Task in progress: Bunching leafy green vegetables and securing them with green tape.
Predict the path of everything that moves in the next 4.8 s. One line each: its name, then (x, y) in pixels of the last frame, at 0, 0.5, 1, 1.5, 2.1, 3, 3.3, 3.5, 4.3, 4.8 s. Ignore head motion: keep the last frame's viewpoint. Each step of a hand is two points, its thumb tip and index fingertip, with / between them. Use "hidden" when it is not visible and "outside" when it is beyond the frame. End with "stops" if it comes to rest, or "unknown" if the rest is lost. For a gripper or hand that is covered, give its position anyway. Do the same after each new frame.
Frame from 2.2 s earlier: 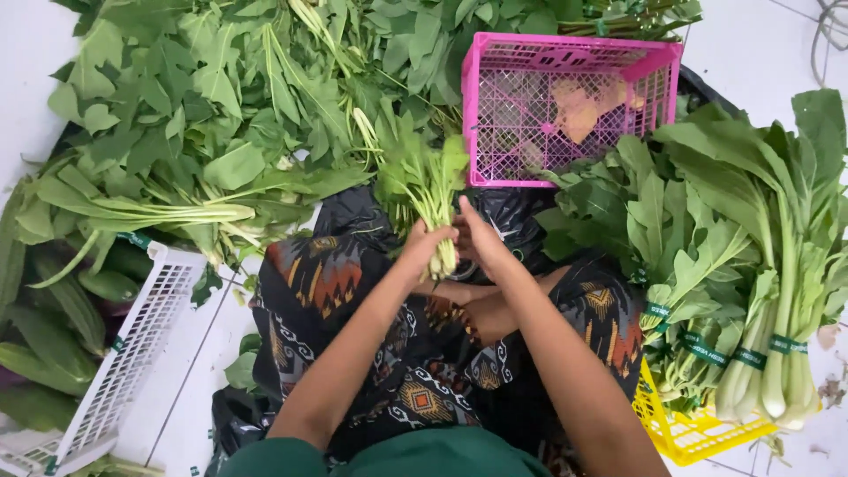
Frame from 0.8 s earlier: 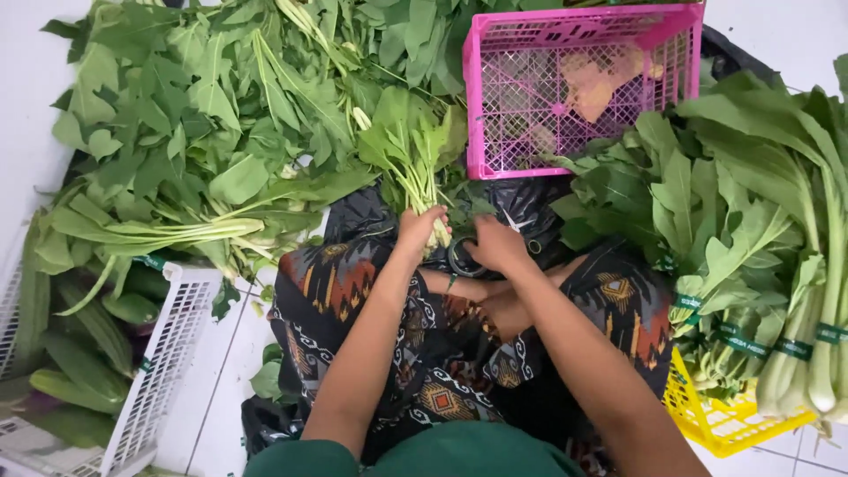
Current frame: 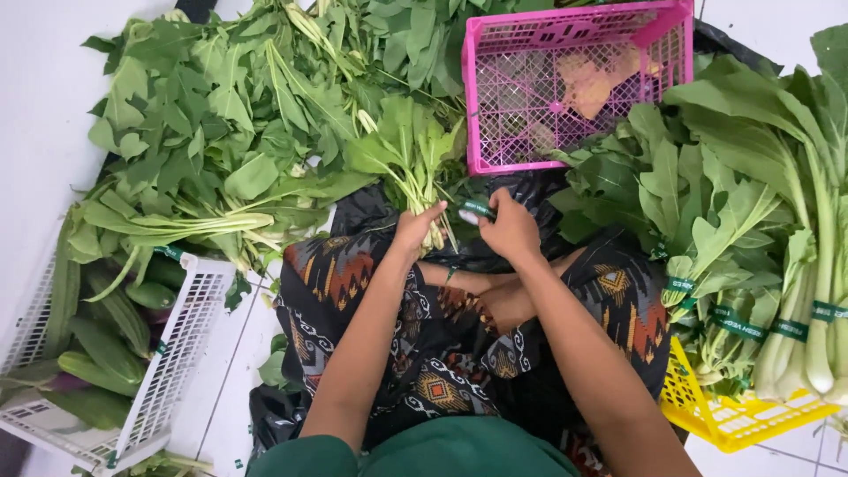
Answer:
roll of green tape: (478, 212) (466, 204) (468, 194) (470, 196) (479, 203) (471, 212) (465, 220) (455, 226) (453, 243) (453, 244)
left hand: (444, 204)/(435, 217) (438, 195)/(432, 208) (453, 201)/(440, 206) (452, 207)/(441, 211) (462, 214)/(456, 208) (464, 198)/(447, 205) (459, 198)/(447, 212) (457, 198)/(442, 213) (456, 209)/(434, 224) (464, 215)/(446, 227)
right hand: (485, 221)/(493, 210) (486, 217)/(486, 202) (469, 204)/(483, 177) (475, 194)/(491, 187) (498, 180)/(474, 202) (469, 230)/(470, 233) (457, 235)/(473, 233) (455, 239)/(469, 198) (449, 244)/(455, 226) (452, 241)/(459, 237)

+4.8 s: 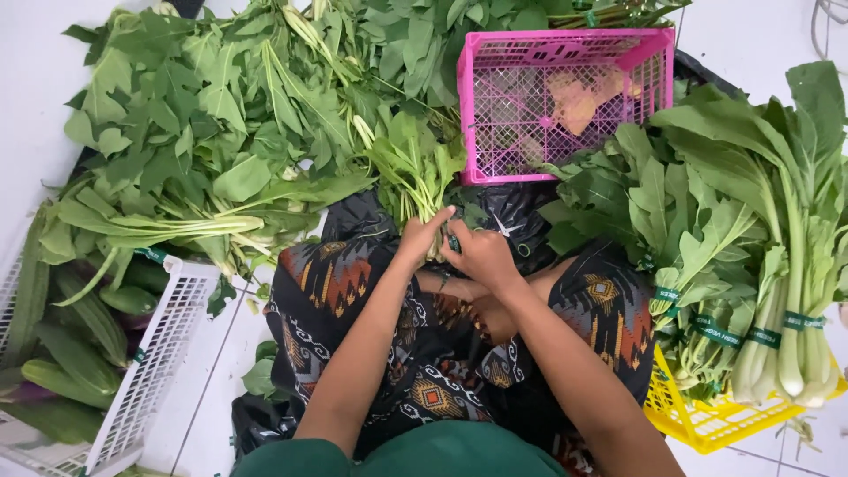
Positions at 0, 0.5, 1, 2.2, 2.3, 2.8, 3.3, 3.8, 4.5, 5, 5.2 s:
roll of green tape: (452, 238) (444, 235) (449, 239) (448, 243) (448, 242) (448, 233) (460, 233) (459, 242) (464, 240) (468, 234) (470, 235)
left hand: (461, 212)/(441, 225) (452, 205)/(437, 221) (464, 203)/(434, 219) (454, 209)/(424, 219) (455, 208)/(423, 220) (454, 197)/(419, 221) (478, 216)/(433, 217) (452, 223)/(443, 216) (444, 212)/(435, 213) (442, 214)/(434, 217) (445, 219)/(436, 222)
right hand: (450, 236)/(457, 232) (447, 239)/(443, 224) (455, 231)/(452, 228) (448, 228)/(455, 227) (445, 225)/(452, 227) (464, 217)/(462, 223) (469, 216)/(468, 219) (460, 216)/(461, 216) (455, 228)/(457, 225) (467, 220)/(466, 221) (468, 226)/(468, 228)

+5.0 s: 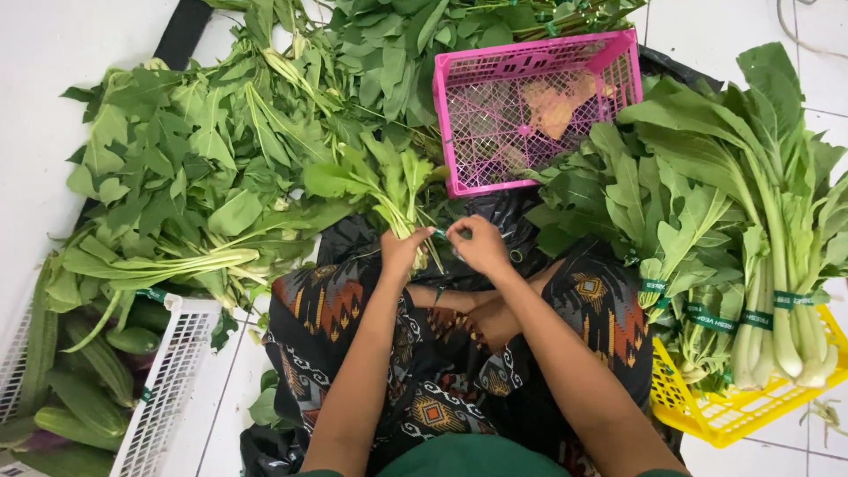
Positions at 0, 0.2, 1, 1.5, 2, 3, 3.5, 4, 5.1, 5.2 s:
bunch of leafy greens: (394, 196) (401, 196) (404, 202) (405, 205) (408, 202) (396, 198) (400, 203) (406, 204) stops
left hand: (429, 231)/(422, 234) (433, 235)/(425, 239) (429, 223)/(430, 244) (395, 206)/(399, 219) (432, 225)/(431, 244) (422, 232)/(413, 229) (428, 240)/(420, 239) (406, 217)/(419, 234) (413, 217)/(418, 230) (419, 218)/(422, 232)
right hand: (453, 234)/(453, 236) (454, 240)/(455, 243) (444, 223)/(450, 223) (436, 231)/(433, 229) (449, 214)/(447, 215) (440, 242)/(444, 240) (454, 240)/(450, 244) (450, 230)/(453, 239) (427, 240)/(431, 244) (428, 239)/(433, 243)

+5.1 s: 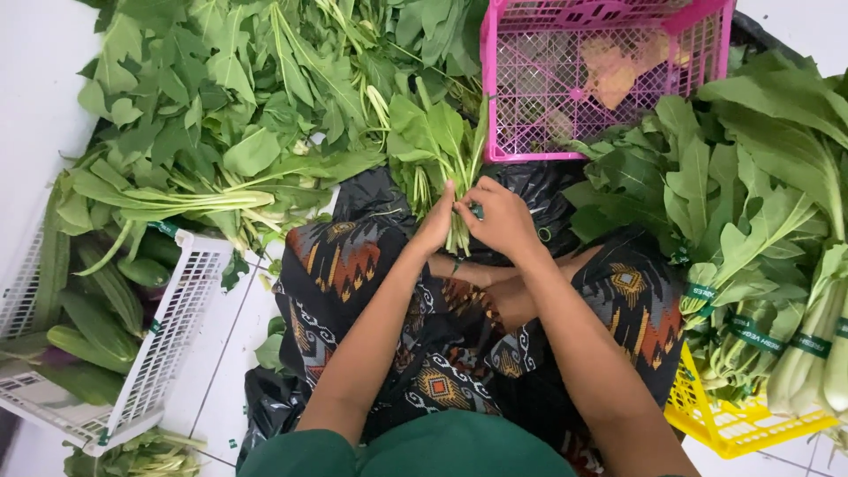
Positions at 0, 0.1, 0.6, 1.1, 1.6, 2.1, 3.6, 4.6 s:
roll of green tape: (478, 212) (478, 211) (478, 209) (479, 209) (479, 204) (477, 209) (487, 201) (498, 191)
left hand: (450, 177)/(452, 190) (456, 179)/(456, 193) (445, 178)/(447, 191) (437, 159)/(438, 182) (456, 188)/(453, 196) (446, 174)/(441, 185) (452, 199)/(447, 190) (448, 193)/(453, 192)
right hand: (463, 206)/(467, 210) (465, 205)/(469, 209) (467, 201)/(470, 208) (470, 205)/(468, 208) (477, 199)/(475, 205) (465, 205)/(468, 210) (463, 198)/(492, 189) (480, 191)/(503, 175)

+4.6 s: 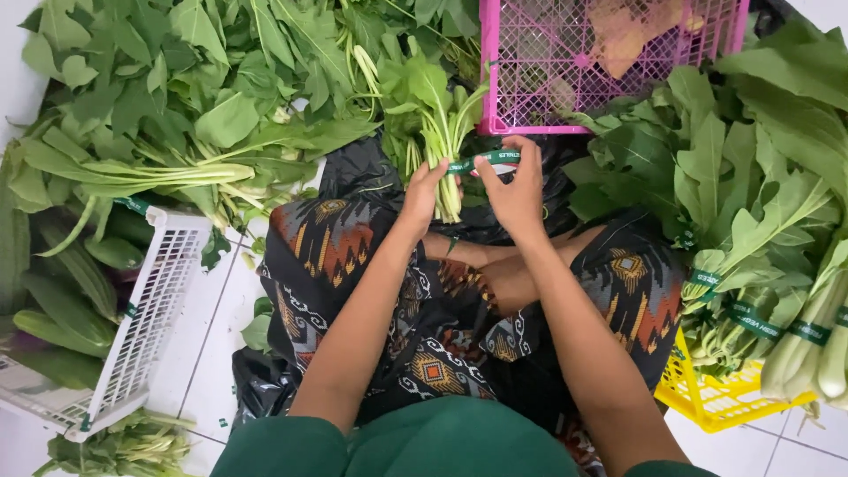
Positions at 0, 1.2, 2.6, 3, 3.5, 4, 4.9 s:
bunch of leafy greens: (439, 130) (438, 129) (450, 128) (452, 125) (454, 123) (458, 120) (449, 125)
roll of green tape: (497, 160) (478, 185) (448, 182) (444, 176) (441, 172) (435, 169) (447, 176)
left hand: (443, 162)/(447, 161) (444, 155)/(439, 151) (458, 175)/(459, 167) (461, 169)/(452, 164) (459, 175)/(450, 166) (457, 173)/(440, 163) (452, 163)/(454, 163)
right hand: (478, 160)/(503, 143) (468, 182)/(463, 182) (459, 179)/(470, 184) (464, 178)/(470, 182) (470, 172)/(473, 176) (477, 171)/(503, 150) (462, 189)/(470, 155)

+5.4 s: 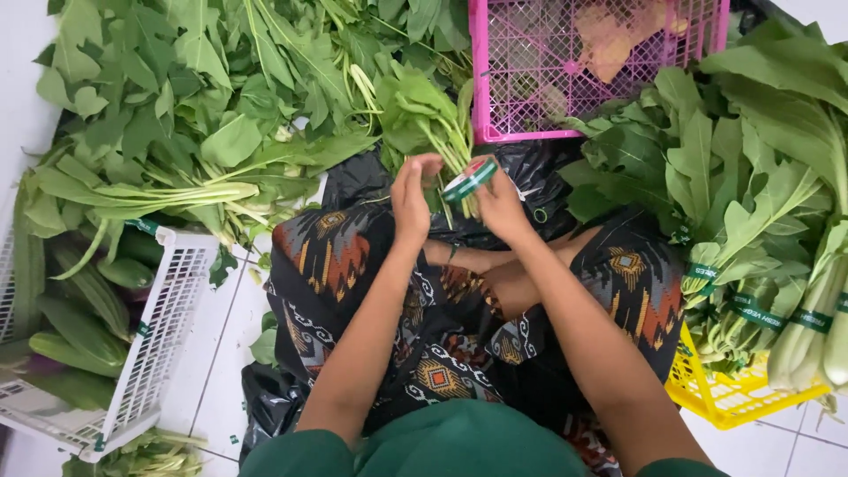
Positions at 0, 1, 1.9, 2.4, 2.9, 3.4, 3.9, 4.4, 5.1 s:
bunch of leafy greens: (440, 133) (438, 141) (438, 134) (431, 141) (428, 141) (427, 136) (415, 136) (409, 134) (420, 126)
roll of green tape: (469, 180) (465, 171) (486, 149) (482, 159) (479, 174) (479, 166) (466, 158) (459, 152) (469, 159)
small scissors: (525, 197) (525, 197) hidden hidden (516, 191) (512, 192) (499, 193) (481, 195) (489, 224)
left hand: (421, 165)/(443, 159) (444, 186)/(457, 181) (431, 166)/(453, 170) (449, 176)/(445, 185) (447, 183)/(441, 192) (453, 170)/(445, 181) (437, 162)/(435, 168) (422, 162)/(426, 171) (435, 160)/(434, 162)
right hand: (475, 184)/(466, 168) (468, 173)/(472, 170) (502, 148)/(504, 147) (494, 169)/(503, 162) (512, 210)/(531, 199) (524, 204)/(532, 190) (517, 200)/(519, 206) (493, 164)/(486, 181) (499, 192)/(484, 226)

